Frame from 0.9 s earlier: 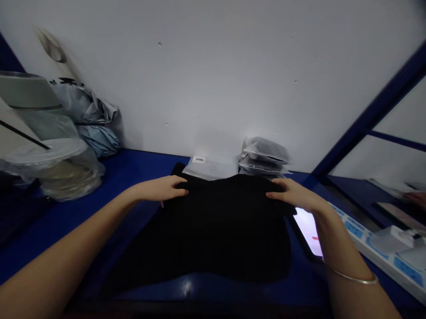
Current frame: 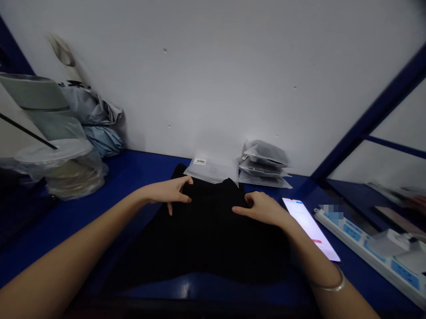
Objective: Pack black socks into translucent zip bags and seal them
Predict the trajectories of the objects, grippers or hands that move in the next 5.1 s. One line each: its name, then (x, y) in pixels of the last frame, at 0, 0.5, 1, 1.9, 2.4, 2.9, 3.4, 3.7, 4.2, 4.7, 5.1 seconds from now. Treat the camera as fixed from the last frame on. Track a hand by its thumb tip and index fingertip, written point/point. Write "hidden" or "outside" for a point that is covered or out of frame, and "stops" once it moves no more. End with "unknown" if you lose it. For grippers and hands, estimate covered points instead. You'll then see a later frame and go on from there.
black sock: (214, 202) (216, 192) (215, 195) (216, 208) (248, 179) (264, 176) (187, 193) (202, 184) (206, 185) (211, 180) (216, 176)
translucent zip bag with barcode label: (213, 169) (213, 169) (213, 169) (213, 170) (207, 171) (211, 169) (216, 165) (208, 148) (204, 155) (204, 161) (221, 174)
left hand: (193, 201)/(195, 188) (213, 187)/(213, 178) (213, 197)/(218, 192) (194, 181)/(192, 182) (186, 182)/(197, 182) (193, 173)/(194, 175) (193, 175)/(202, 163) (198, 181)/(202, 164) (199, 182)/(202, 160) (194, 190)/(214, 170) (209, 197)/(214, 188)
right hand: (235, 207)/(252, 210) (215, 223)/(212, 208) (226, 210)/(202, 208) (227, 215)/(208, 201) (248, 189)/(250, 171) (259, 185)/(270, 168) (188, 213)/(172, 216) (208, 193)/(194, 187) (211, 191)/(198, 182) (215, 182)/(207, 173) (218, 176)/(219, 156)

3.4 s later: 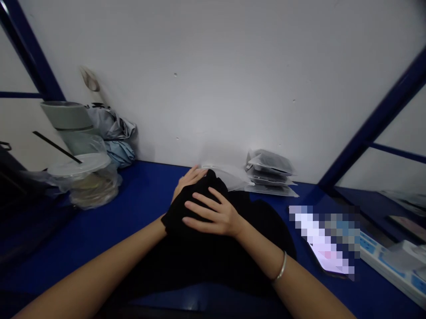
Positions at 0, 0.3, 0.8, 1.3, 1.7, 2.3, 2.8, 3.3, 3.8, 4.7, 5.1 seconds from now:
black sock: (196, 202) (210, 193) (213, 194) (218, 190) (223, 186) (219, 185) (206, 181) (203, 181) (217, 178) (219, 182) (272, 153)
translucent zip bag with barcode label: (223, 175) (216, 161) (212, 167) (212, 172) (228, 184) (224, 185) (206, 180) (208, 180) (218, 177) (220, 180) (271, 153)
left hand: (201, 184)/(209, 174) (206, 191)/(209, 174) (207, 192)/(210, 171) (202, 199)/(221, 180) (216, 206)/(222, 198) (221, 211)/(225, 217) (198, 186)/(207, 189) (214, 200)/(218, 195) (199, 180)/(199, 180) (205, 191)/(205, 185) (218, 217)/(212, 207)
right hand: (197, 222)/(183, 224) (216, 202)/(203, 196) (218, 200)/(206, 191) (222, 191)/(214, 183) (224, 185)/(225, 167) (214, 194)/(216, 172) (212, 202)/(219, 178) (221, 196)/(211, 192) (234, 186)/(225, 186) (230, 187)/(225, 178) (278, 168)/(277, 152)

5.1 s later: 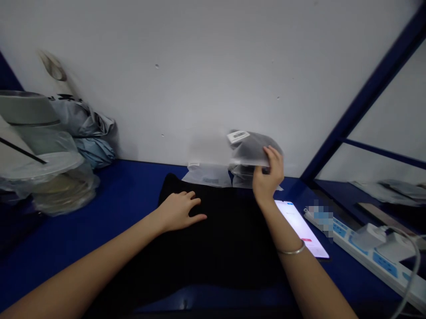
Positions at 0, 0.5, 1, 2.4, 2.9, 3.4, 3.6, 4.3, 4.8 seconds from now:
black sock with white logo: (201, 241) (201, 241) (201, 241) (208, 222) (219, 211) (217, 209) (219, 211) (210, 219) (212, 220)
left hand: (205, 215)/(199, 205) (204, 222)/(205, 201) (203, 222)/(204, 202) (161, 217)/(164, 227) (178, 184)/(175, 185) (177, 183)/(174, 185) (176, 184)/(174, 184) (193, 207)/(182, 206) (192, 207)/(182, 204)
right hand: (262, 164)/(261, 148) (259, 157)/(257, 149) (263, 164)/(265, 146) (264, 233)/(260, 237) (257, 203)/(260, 201) (259, 204)/(263, 212) (268, 205)/(269, 202) (231, 220)/(218, 196) (243, 205)/(254, 193)

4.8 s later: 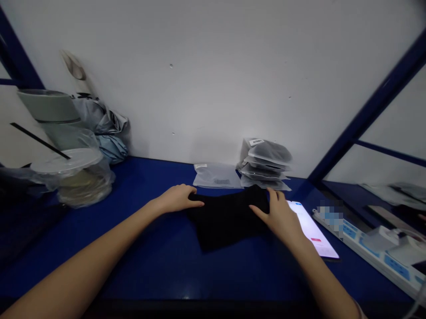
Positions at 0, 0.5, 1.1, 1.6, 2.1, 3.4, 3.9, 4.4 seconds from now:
black sock with white logo: (228, 217) (218, 211) (203, 206) (199, 218) (198, 228) (195, 232) (196, 232) (204, 204)
left hand: (205, 204)/(194, 201) (208, 187)/(202, 189) (206, 188)/(208, 179) (210, 193)/(213, 187) (204, 194)/(206, 187) (202, 201)/(206, 198) (202, 195)/(208, 189) (209, 189)/(214, 180)
right hand: (254, 204)/(264, 192) (239, 207)/(233, 187) (211, 232)/(202, 202) (210, 217)/(194, 214) (217, 234)/(196, 212) (212, 236)/(201, 215) (214, 228)/(207, 219) (210, 216)/(205, 215)

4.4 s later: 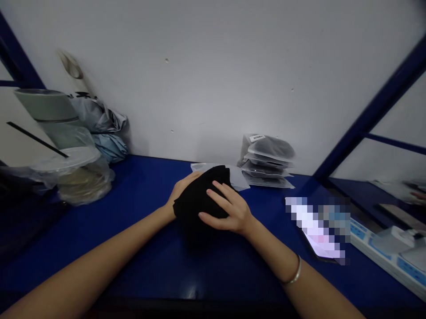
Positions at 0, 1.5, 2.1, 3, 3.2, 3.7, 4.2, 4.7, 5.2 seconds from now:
black sock with white logo: (201, 202) (215, 181) (220, 182) (224, 184) (222, 185) (217, 187) (217, 181) (214, 180) (217, 176)
translucent zip bag with barcode label: (216, 171) (214, 178) (219, 176) (223, 183) (223, 180) (220, 183) (217, 179) stops
left hand: (206, 187)/(211, 177) (210, 204)/(232, 191) (223, 211)/(224, 211) (229, 229)/(237, 230) (226, 217)/(237, 214) (211, 198)/(223, 211) (201, 188)/(212, 198) (201, 185)/(213, 198) (201, 180)/(198, 168)
right hand: (206, 214)/(199, 213) (227, 190)/(219, 173) (227, 196)/(229, 170) (229, 192)/(231, 171) (228, 197)/(223, 171) (224, 191)/(218, 172) (216, 204)/(220, 200) (221, 190)/(226, 196) (227, 188)/(229, 186)

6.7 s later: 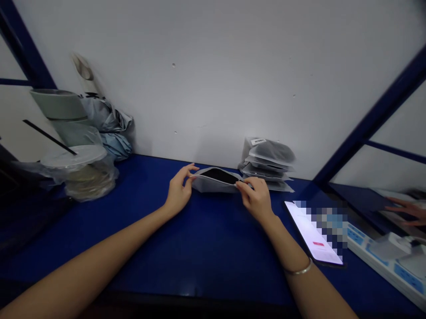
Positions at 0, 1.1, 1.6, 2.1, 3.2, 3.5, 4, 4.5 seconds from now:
black sock with white logo: (218, 177) (207, 183) (206, 184) (206, 183) (212, 172) (212, 172) (212, 172) (203, 179)
translucent zip bag with barcode label: (217, 180) (205, 183) (204, 184) (205, 183) (212, 172) (212, 172) (212, 172) (206, 179)
left hand: (193, 175)/(198, 176) (211, 195)/(220, 191) (209, 194)/(219, 191) (217, 197)/(218, 193) (201, 184)/(206, 177) (203, 184)/(208, 170) (200, 181)/(203, 183) (216, 197)/(218, 196)
right hand: (241, 186)/(237, 185) (226, 196)/(222, 196) (227, 196)/(224, 195) (225, 197)/(221, 197) (238, 185)/(235, 184) (238, 186)/(234, 179) (233, 186)/(232, 180) (223, 197)/(217, 199)

